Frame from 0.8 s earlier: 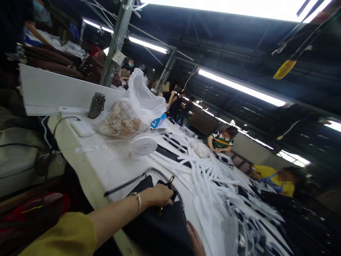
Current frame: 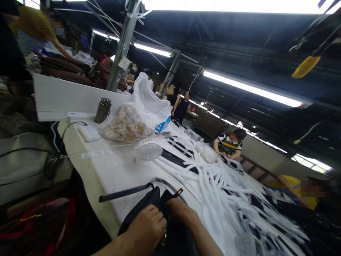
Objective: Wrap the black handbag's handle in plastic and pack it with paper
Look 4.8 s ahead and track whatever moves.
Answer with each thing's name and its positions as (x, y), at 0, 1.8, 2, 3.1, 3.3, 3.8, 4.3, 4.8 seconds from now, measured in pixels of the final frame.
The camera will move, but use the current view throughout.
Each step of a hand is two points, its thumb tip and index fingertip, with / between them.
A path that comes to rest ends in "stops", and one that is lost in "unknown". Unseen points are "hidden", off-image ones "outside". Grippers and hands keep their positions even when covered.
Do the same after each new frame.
black handbag: (157, 229) (152, 231) (154, 229) (154, 214) (153, 213) (163, 237) (164, 239) (164, 233)
left hand: (165, 231)/(163, 232) (162, 238)/(161, 238) (162, 236)/(160, 236) (164, 225)/(161, 225) (163, 231)/(161, 226) (159, 233)/(159, 232) (158, 227)/(160, 226) (165, 227)/(165, 223)
right hand: (172, 219)/(168, 214) (173, 229)/(162, 206) (173, 224)/(162, 206) (179, 220)/(167, 212) (179, 217)/(169, 211) (180, 208)/(176, 191) (184, 188)/(182, 185) outside/(166, 233)

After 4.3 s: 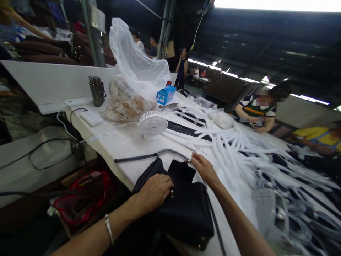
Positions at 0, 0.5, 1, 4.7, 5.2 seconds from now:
black handbag: (177, 201) (176, 195) (183, 184) hidden (179, 191)
left hand: (170, 191)/(172, 190) (175, 192)/(176, 188) (156, 179)/(166, 179) unknown
right hand: (193, 157)/(192, 154) (184, 226)/(179, 195) (191, 209)/(188, 191) unknown

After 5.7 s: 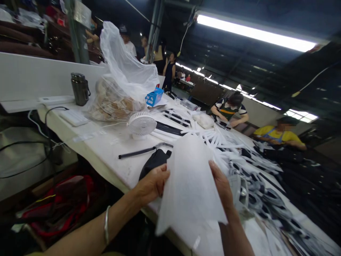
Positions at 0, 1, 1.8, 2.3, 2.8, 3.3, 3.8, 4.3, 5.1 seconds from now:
black handbag: (156, 165) (171, 182) (172, 183) (174, 184) (169, 181) stops
white packing paper sheet: (191, 188) (175, 171) (175, 171) (179, 172) (174, 173) (175, 174) (174, 172) (174, 172) (173, 169)
left hand: (171, 169)/(174, 169) (157, 152)/(156, 153) (162, 153)/(172, 155) (170, 180)/(170, 178) (156, 172)/(159, 165) (168, 191)/(170, 176) (165, 193)/(165, 181) (165, 194)/(173, 179) (165, 194)/(172, 176)
right hand: (211, 162)/(205, 162) (199, 172)/(199, 178) (197, 171)/(197, 176) (198, 166)/(202, 157) (166, 196)/(170, 172) (164, 194)/(171, 171) (169, 200)/(171, 170) (169, 199)/(172, 172) (169, 197)/(172, 173)

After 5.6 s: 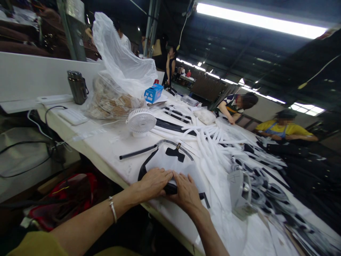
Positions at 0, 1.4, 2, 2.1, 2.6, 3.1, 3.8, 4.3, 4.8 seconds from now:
left hand: (164, 192)/(173, 176) (163, 197)/(171, 185) (166, 198)/(167, 185) (165, 199)/(168, 184) (167, 199)/(173, 180) (168, 199)/(172, 179) (169, 198)/(171, 179) (178, 190)/(172, 175) (177, 177)/(169, 173)
right hand: (167, 192)/(171, 173) (169, 195)/(169, 188) (175, 185)/(172, 184) (176, 170)/(171, 172) (174, 164)/(172, 160) (172, 171)/(168, 164) (174, 153)/(180, 148) (175, 148)/(176, 149) (174, 156)/(173, 154)

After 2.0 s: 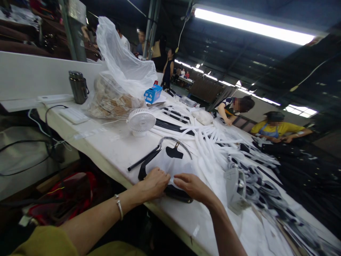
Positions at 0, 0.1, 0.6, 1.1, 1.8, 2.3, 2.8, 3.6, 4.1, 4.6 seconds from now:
left hand: (165, 194)/(166, 181) (165, 195)/(167, 180) (167, 194)/(172, 176) (167, 194)/(171, 176) (168, 193)/(170, 176) (177, 185)/(171, 172) (176, 174)/(168, 170) (175, 181)/(171, 170) (173, 183)/(174, 169) (173, 181)/(172, 168)
right hand: (174, 180)/(171, 180) (175, 166)/(171, 169) (173, 162)/(171, 158) (171, 168)/(167, 162) (173, 151)/(179, 147) (174, 147)/(175, 148) (173, 154)/(172, 153) (172, 153)/(171, 153) (176, 149)/(175, 149) (176, 166)/(178, 167)

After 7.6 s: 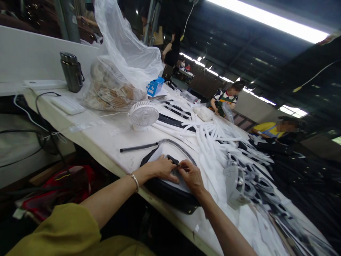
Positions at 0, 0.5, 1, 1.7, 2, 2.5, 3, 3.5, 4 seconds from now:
black handbag: (170, 183) (170, 186) (170, 187) (169, 185) (168, 185) (170, 184) (170, 181) (170, 168) (177, 167)
white packing paper sheet: (172, 172) (166, 172) (167, 173) (169, 173) (168, 173) (170, 173) (173, 173) (173, 159) (176, 154)
left hand: (179, 181)/(177, 171) (165, 197)/(172, 183) (165, 193)/(168, 184) (164, 196)/(169, 188) (163, 198)/(169, 188) unknown
right hand: (179, 167)/(177, 167) (177, 177)/(174, 176) (176, 181)/(170, 180) (174, 181)/(168, 182) (175, 181)/(171, 186) (174, 175)/(172, 177) (190, 211)/(186, 184) (194, 187)/(195, 173) (260, 248)/outside

